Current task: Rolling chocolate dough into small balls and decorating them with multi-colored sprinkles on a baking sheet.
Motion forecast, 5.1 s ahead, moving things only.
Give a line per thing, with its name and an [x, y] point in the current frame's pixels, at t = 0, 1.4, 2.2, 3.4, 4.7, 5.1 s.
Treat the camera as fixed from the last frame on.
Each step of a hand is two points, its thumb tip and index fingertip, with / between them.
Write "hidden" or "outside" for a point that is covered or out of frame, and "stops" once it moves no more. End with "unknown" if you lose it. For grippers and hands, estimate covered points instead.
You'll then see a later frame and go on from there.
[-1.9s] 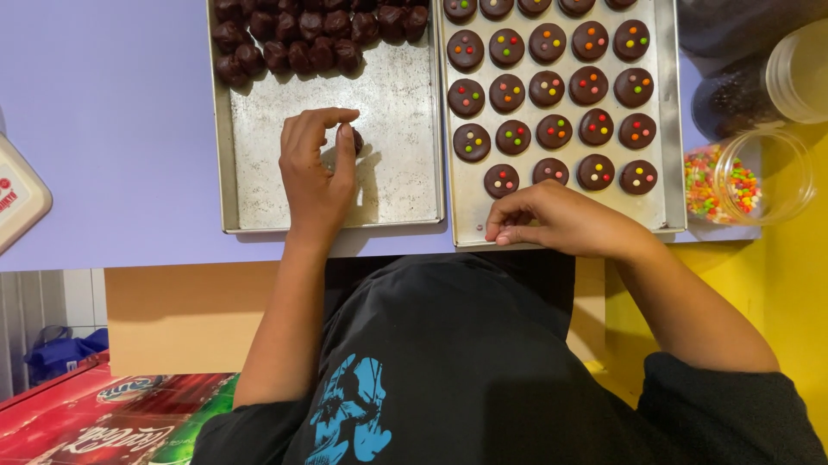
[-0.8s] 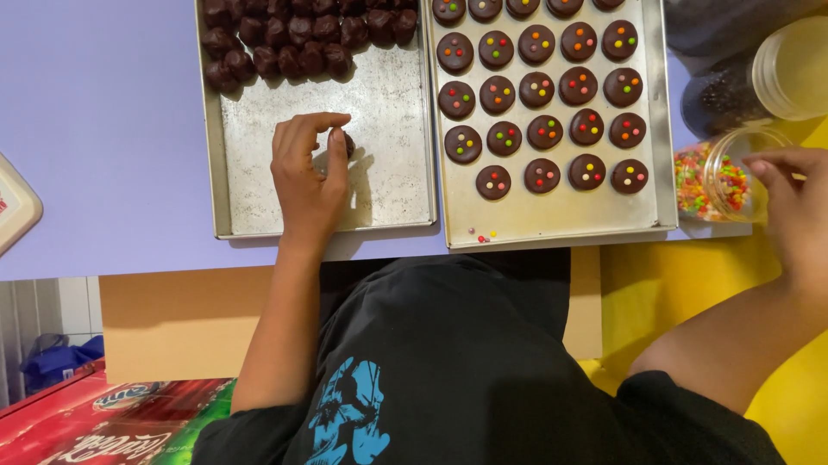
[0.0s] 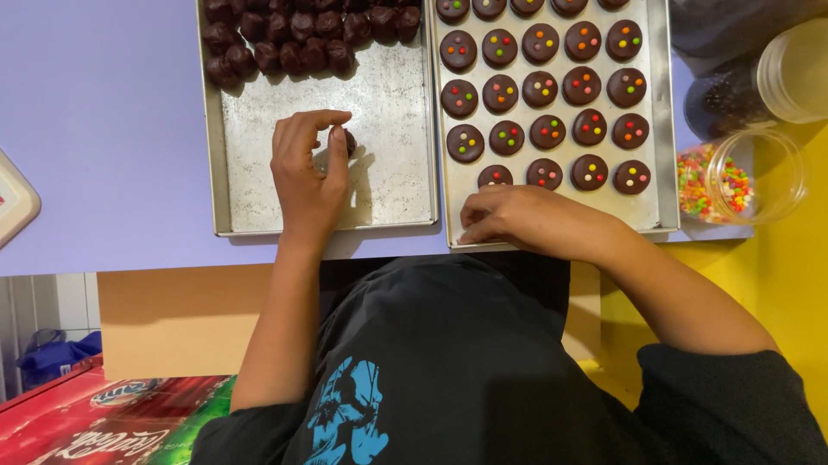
chocolate cookie with yellow, red and white sprinkles: [589, 172] [589, 172] [589, 172] [589, 172] [604, 173] [606, 169]
left hand: [332, 130]/[351, 118] [332, 129]/[351, 119] [338, 131]/[349, 125] [335, 131]/[353, 118] [567, 164]/[590, 164] [575, 162]/[594, 163]
right hand: [480, 234]/[472, 246] [475, 226]/[467, 227] [748, 166]/[722, 143] [481, 225]/[487, 220] [631, 202]/[672, 174] [626, 195]/[671, 176]

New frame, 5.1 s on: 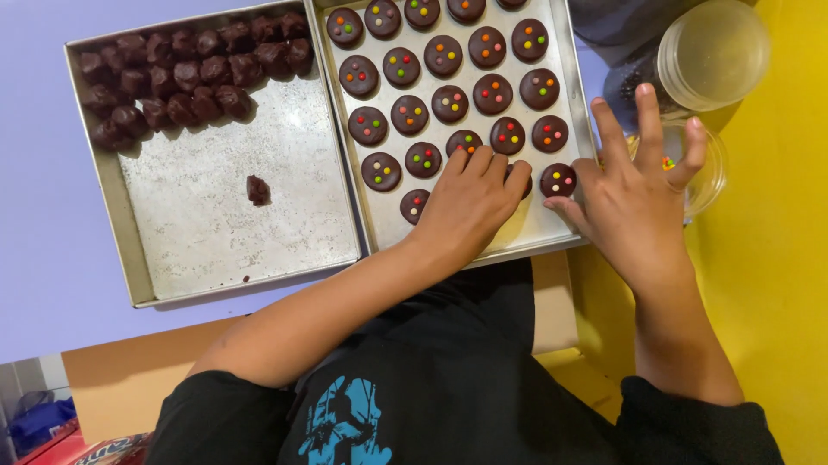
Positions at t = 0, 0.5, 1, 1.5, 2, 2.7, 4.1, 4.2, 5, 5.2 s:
chocolate cookie with red, pink and white sprinkles: [415, 207] [415, 207] [415, 207] [429, 205] [427, 207] [437, 204] stops
left hand: [491, 180]/[508, 180] [492, 177]/[520, 175] [498, 178]/[522, 177] [427, 216]/[424, 196] [420, 229]/[416, 206] [424, 221]/[431, 194] [374, 205]/[375, 177] [292, 179]/[285, 152] [207, 124]/[234, 131] [202, 117]/[230, 126]
right hand: [553, 203]/[591, 180] [562, 202]/[585, 173] [556, 206]/[574, 166] [491, 211]/[505, 170] [460, 210]/[473, 174] [470, 211]/[471, 175] [517, 203]/[515, 166] [510, 206]/[522, 151] [433, 161]/[439, 124] [435, 159]/[439, 125]

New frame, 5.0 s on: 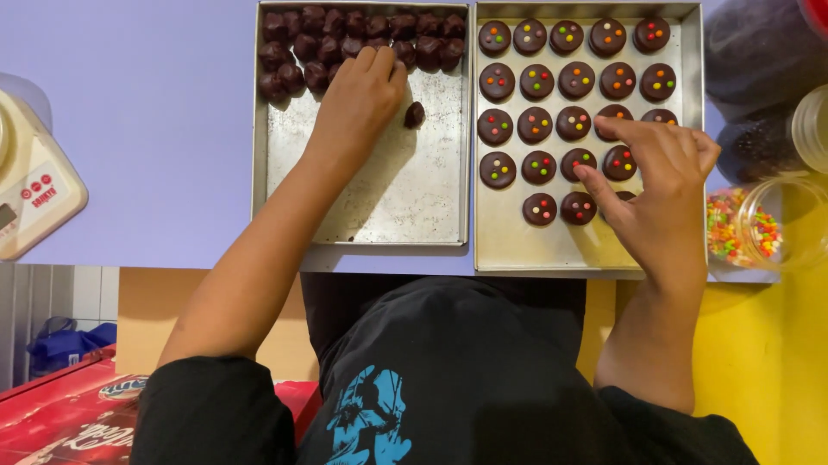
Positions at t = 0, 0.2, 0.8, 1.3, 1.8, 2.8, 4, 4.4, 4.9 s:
chocolate dough piece: [385, 70] [383, 69] [459, 197] hidden hidden hidden hidden hidden hidden
left hand: [353, 91]/[378, 101] [352, 83]/[379, 96] [378, 124]/[459, 106] [491, 125]/[531, 113] [431, 212]/[469, 71] [479, 130]/[559, 134] [442, 171]/[542, 141] [449, 116]/[525, 98] [496, 148]/[562, 146]
right hand: [577, 162]/[596, 129] [581, 159]/[599, 129] [450, 214]/[455, 179] [448, 209]/[465, 47] [426, 269]/[408, 142] [404, 295]/[371, 139] [390, 386]/[328, 252] [427, 280]/[395, 152] [375, 323]/[320, 176]

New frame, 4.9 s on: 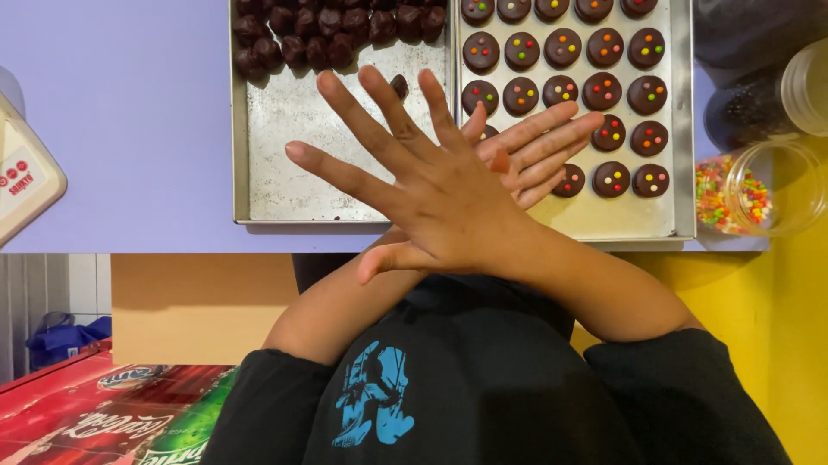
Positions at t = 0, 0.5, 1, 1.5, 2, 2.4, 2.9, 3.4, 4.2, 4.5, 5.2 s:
chocolate dough piece: hidden hidden hidden [439, 209] [467, 197] [486, 189] stops
left hand: [480, 117]/[546, 112] [480, 115]/[564, 110] [474, 116]/[552, 97] [408, 91]/[520, 75] [382, 74]/[477, 47] [304, 109]/[329, 70] [311, 110]/[331, 75] [325, 117]/[341, 84] [350, 123]/[353, 97] [354, 123]/[357, 99] [348, 127]/[352, 104]
right hand: [355, 293]/[294, 146] [430, 234]/[350, 114] [424, 267]/[342, 157] [433, 224]/[427, 168] [474, 200]/[471, 175] [486, 188]/[490, 169] [493, 174]/[489, 167] [536, 165]/[524, 162] [735, 191]/[738, 179] [711, 182]/[717, 180] [766, 175]/[767, 167]

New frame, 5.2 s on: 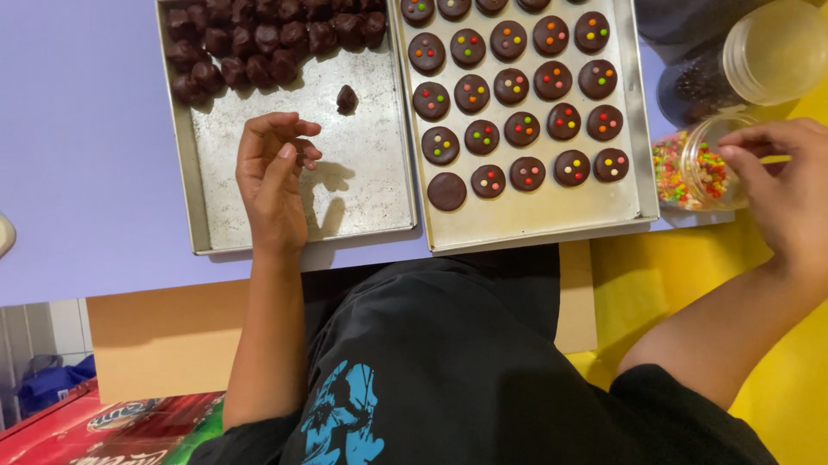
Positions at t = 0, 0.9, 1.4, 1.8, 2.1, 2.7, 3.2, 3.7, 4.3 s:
right hand: [722, 150]/[722, 142] [446, 180]/[437, 176] [450, 196]/[442, 192] [459, 194]/[452, 191] [742, 125]/[734, 115] [660, 159]/[661, 150] [669, 162]/[664, 152] [740, 148]/[736, 133] [466, 186]/[462, 186]

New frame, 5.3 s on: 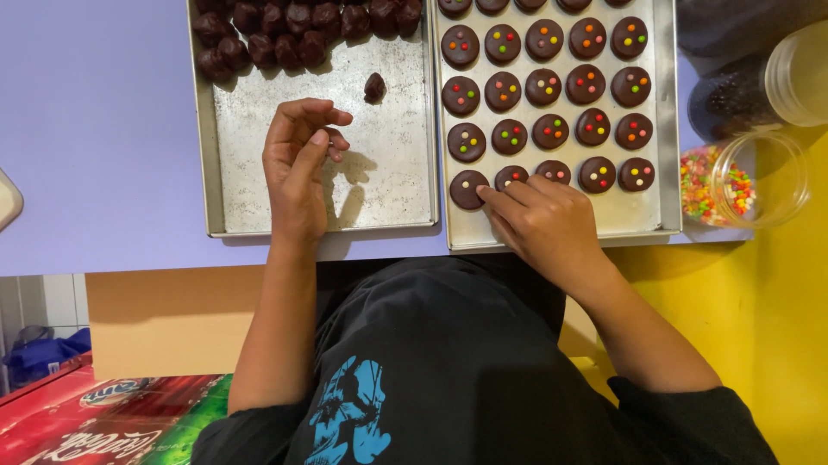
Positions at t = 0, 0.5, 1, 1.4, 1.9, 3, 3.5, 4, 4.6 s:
left hand: [323, 133]/[328, 108] [327, 134]/[331, 112] [332, 132]/[335, 110] [333, 131]/[335, 109] [329, 135]/[333, 112] [322, 133]/[328, 109] [326, 132]/[331, 109] [377, 119]/[380, 79] [410, 77]/[403, 34]
right hand: [497, 203]/[488, 197] [813, 163]/[806, 152] [713, 194]/[721, 177] [698, 191]/[719, 188] [757, 151]/[770, 151] [481, 198]/[479, 198] [488, 201]/[483, 201] [581, 144]/[575, 128] [634, 155]/[638, 134]

